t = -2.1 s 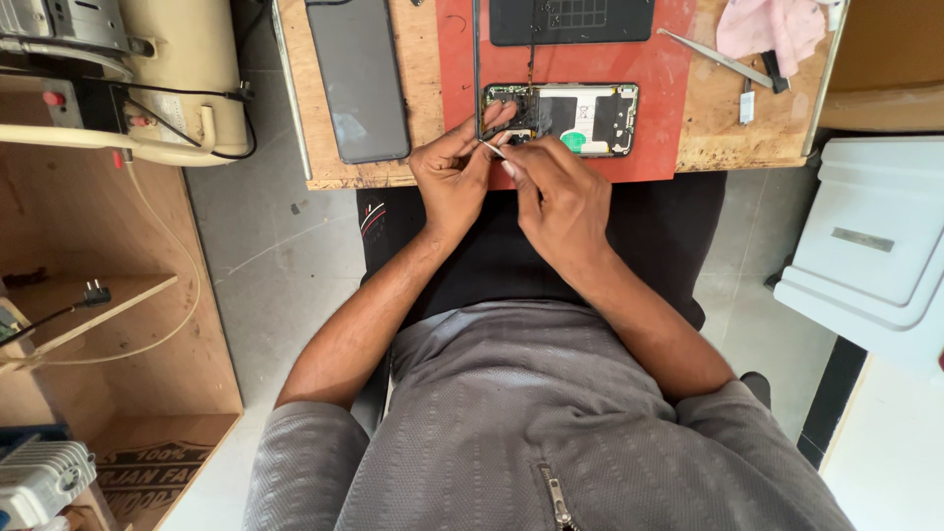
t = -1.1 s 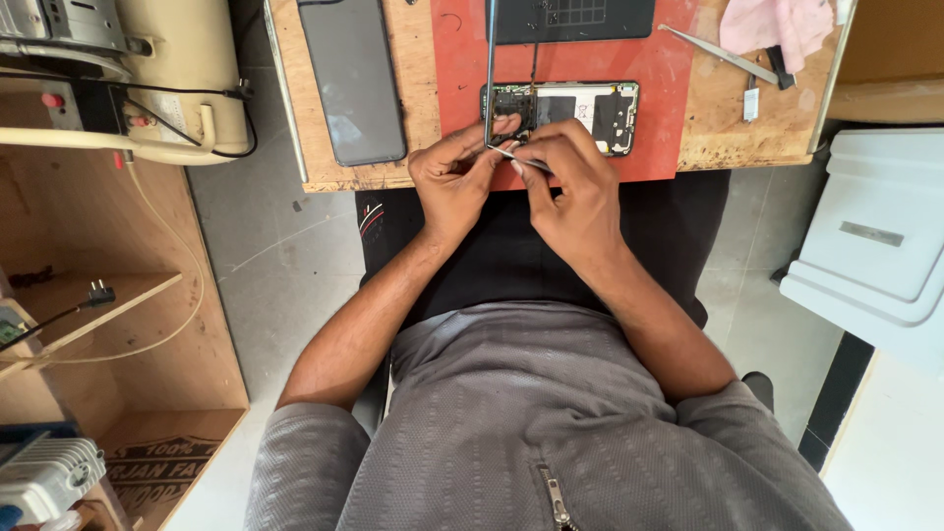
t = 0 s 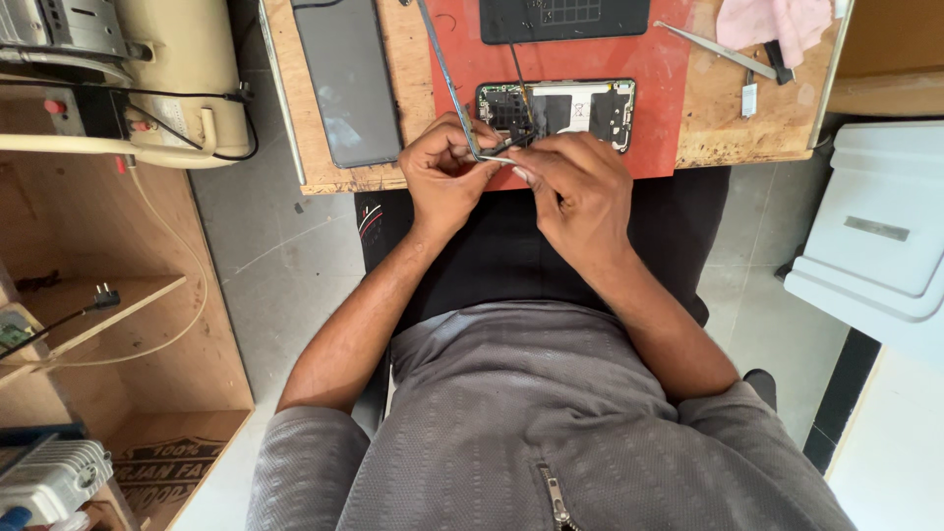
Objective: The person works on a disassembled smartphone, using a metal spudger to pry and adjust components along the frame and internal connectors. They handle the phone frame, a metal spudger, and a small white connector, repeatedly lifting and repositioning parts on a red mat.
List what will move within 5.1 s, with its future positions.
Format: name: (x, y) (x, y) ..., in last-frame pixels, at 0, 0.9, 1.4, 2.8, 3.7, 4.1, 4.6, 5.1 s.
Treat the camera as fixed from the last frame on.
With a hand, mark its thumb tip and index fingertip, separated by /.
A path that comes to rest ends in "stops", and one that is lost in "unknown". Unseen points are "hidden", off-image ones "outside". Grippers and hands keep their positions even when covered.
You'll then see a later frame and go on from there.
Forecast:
black phone frame: (484, 74) (482, 74) (491, 77) (554, 79) (566, 90) (560, 90) (573, 91) (561, 92)
metal spudger: (510, 162) (520, 173) (508, 164) (619, 116) (563, 152) (533, 140) stops
left hand: (503, 156)/(490, 143) (502, 154)/(478, 159) (506, 162)/(474, 168) (512, 165)/(492, 168) (513, 163)/(496, 161) stops
right hand: (526, 167)/(516, 150) (503, 182)/(512, 164) (516, 162)/(514, 151) (593, 105)/(605, 102) (532, 158)/(552, 136) (543, 141)/(535, 132) stops

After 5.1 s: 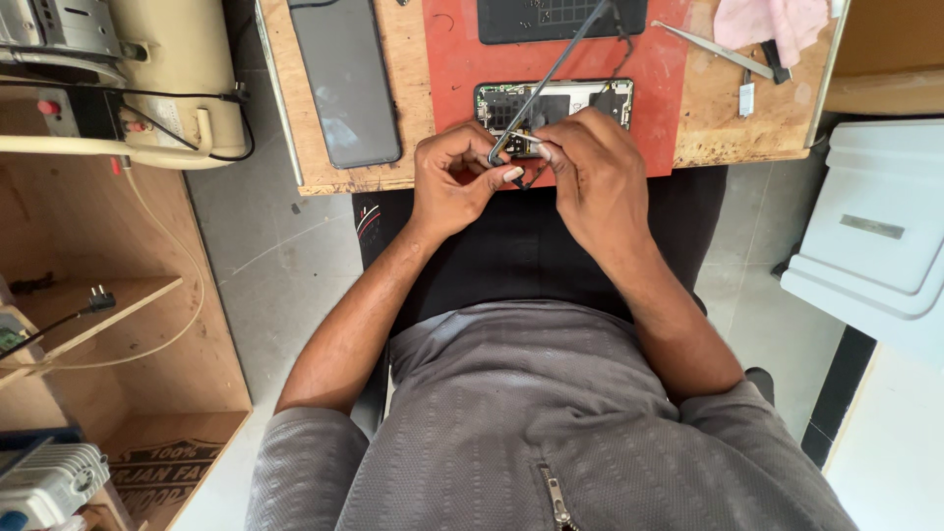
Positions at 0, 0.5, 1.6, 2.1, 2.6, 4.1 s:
black phone frame: (562, 90) (568, 107) (574, 108) (568, 103) (570, 105) (571, 111)
metal spudger: (534, 140) (562, 154) (546, 146) (539, 144) stops
right hand: (542, 141)/(541, 131) (541, 147)/(544, 141) (551, 148)/(549, 136) (546, 153)/(541, 130) (561, 152)/(546, 134) (553, 152)/(542, 139)

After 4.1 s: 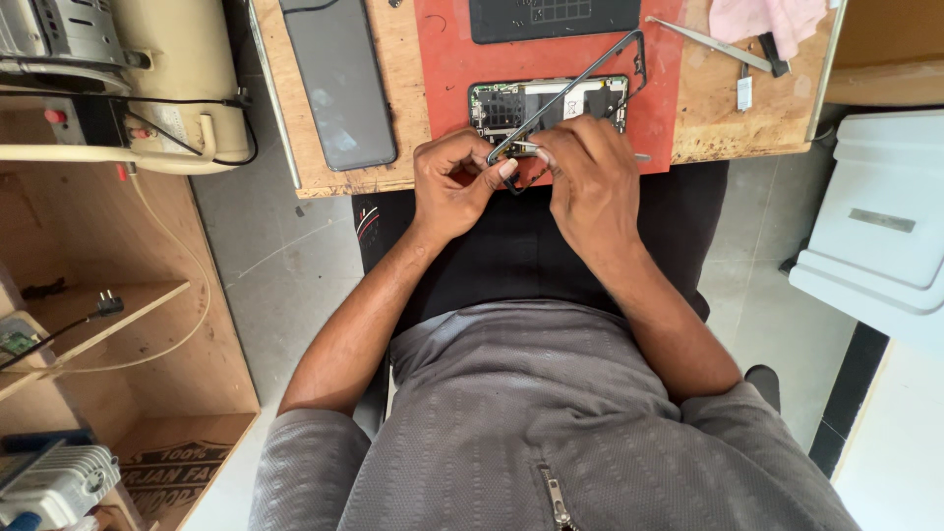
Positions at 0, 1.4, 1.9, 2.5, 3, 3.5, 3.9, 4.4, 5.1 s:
metal spudger: (534, 149) (546, 156) (544, 158) (548, 155) (557, 147) (549, 140) (558, 148) (573, 190) (547, 279)
right hand: (550, 150)/(538, 138) (541, 156)/(539, 143) (538, 160)/(539, 145) (538, 156)/(541, 140) (539, 160)/(550, 135) (560, 145)/(550, 127) (555, 151)/(555, 141) (553, 193)/(549, 183) (515, 292)/(503, 277)

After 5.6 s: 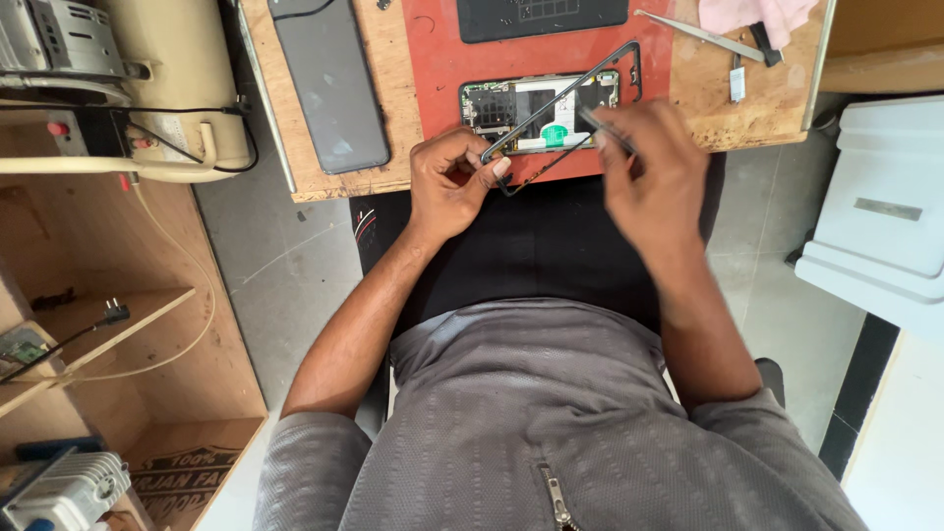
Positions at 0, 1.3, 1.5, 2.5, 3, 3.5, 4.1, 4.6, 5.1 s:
black phone frame: (565, 117) (562, 119) (564, 120) (565, 114) (563, 119) (564, 117) (570, 114) (523, 78) (515, 76)
metal spudger: (614, 136) (609, 109) (597, 120) (606, 120) (590, 133) (591, 132) (542, 143) (604, 151) (592, 164)
left hand: (505, 158)/(492, 166) (504, 162)/(500, 151) (504, 161)/(500, 150) (509, 163)/(516, 131) (507, 162)/(515, 135) (505, 162)/(513, 130) (509, 161)/(517, 134) (503, 149)/(482, 128) (539, 152)/(505, 39)
right hand: (605, 133)/(604, 119) (588, 123)/(580, 106) (576, 131)/(568, 115) (564, 130)/(544, 127) (564, 143)/(541, 125) (570, 141)/(552, 127) (537, 162)/(517, 144) (582, 142)/(578, 131) (561, 159)/(544, 128)

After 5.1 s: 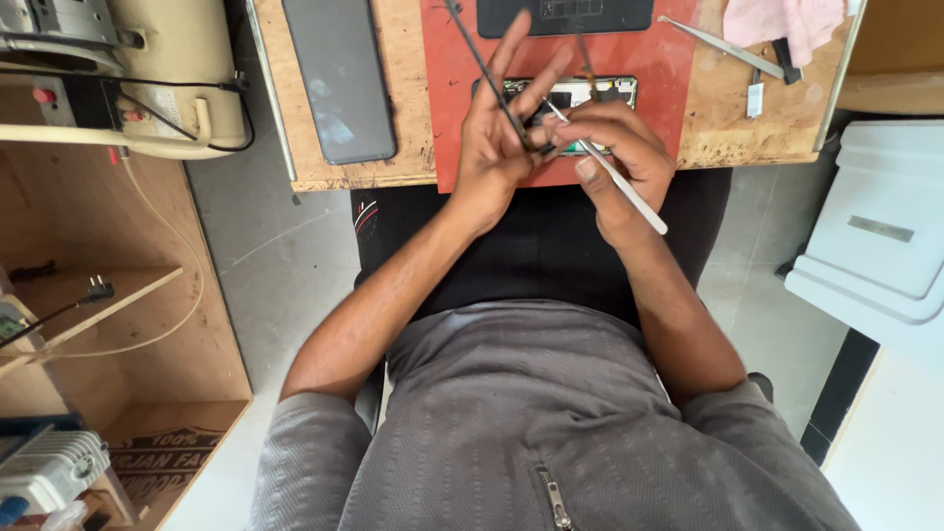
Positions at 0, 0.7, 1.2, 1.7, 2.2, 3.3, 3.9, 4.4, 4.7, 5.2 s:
black phone frame: (534, 71) (559, 56) (545, 53) (508, 59) (501, 64) (514, 64) stops
metal spudger: (609, 168) (602, 160) (603, 157) (608, 177) (580, 187) (578, 194) (585, 186) (580, 184) (587, 185) (572, 188)
left hand: (552, 152)/(525, 29) (462, 43)/(579, 3) outside (393, 17)/outside (385, 22)/(516, 3) (427, 18)/outside (433, 16)/outside (433, 16)/outside stops
right hand: (578, 162)/(561, 127) (547, 141)/(565, 110) (553, 129)/(570, 88) (557, 150)/(563, 144) (536, 154)/(541, 152) (533, 156)/(538, 154) (533, 147)/(537, 139) (529, 142)/(534, 137) (535, 146)/(536, 137) (523, 138)/(528, 132)

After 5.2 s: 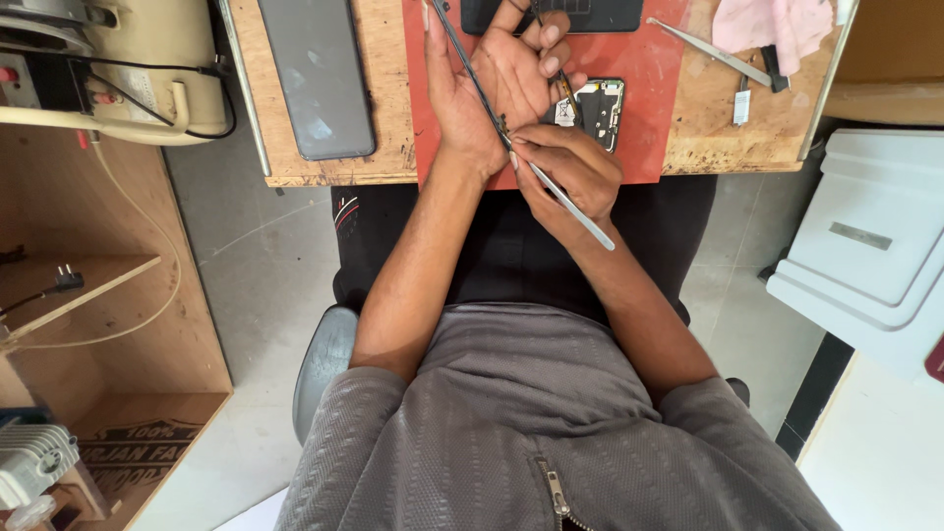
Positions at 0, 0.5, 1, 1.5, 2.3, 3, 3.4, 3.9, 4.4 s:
metal spudger: (563, 198) (567, 200) (570, 197) (600, 196) (561, 204) (552, 193) (555, 197) (555, 203) (545, 184)
left hand: (425, 17)/outside (423, 20)/outside (424, 19)/outside (408, 14)/outside (416, 15)/outside (427, 10)/(549, 2) (428, 9)/outside (428, 7)/(556, 3) (429, 8)/(558, 12)
right hand: (515, 146)/(521, 141) (515, 149)/(520, 144) (516, 148)/(525, 138) (559, 148)/(561, 135) (520, 158)/(528, 156) (513, 150)/(519, 145) (514, 150)/(518, 149) (513, 151)/(518, 151) (502, 136)/(510, 131)

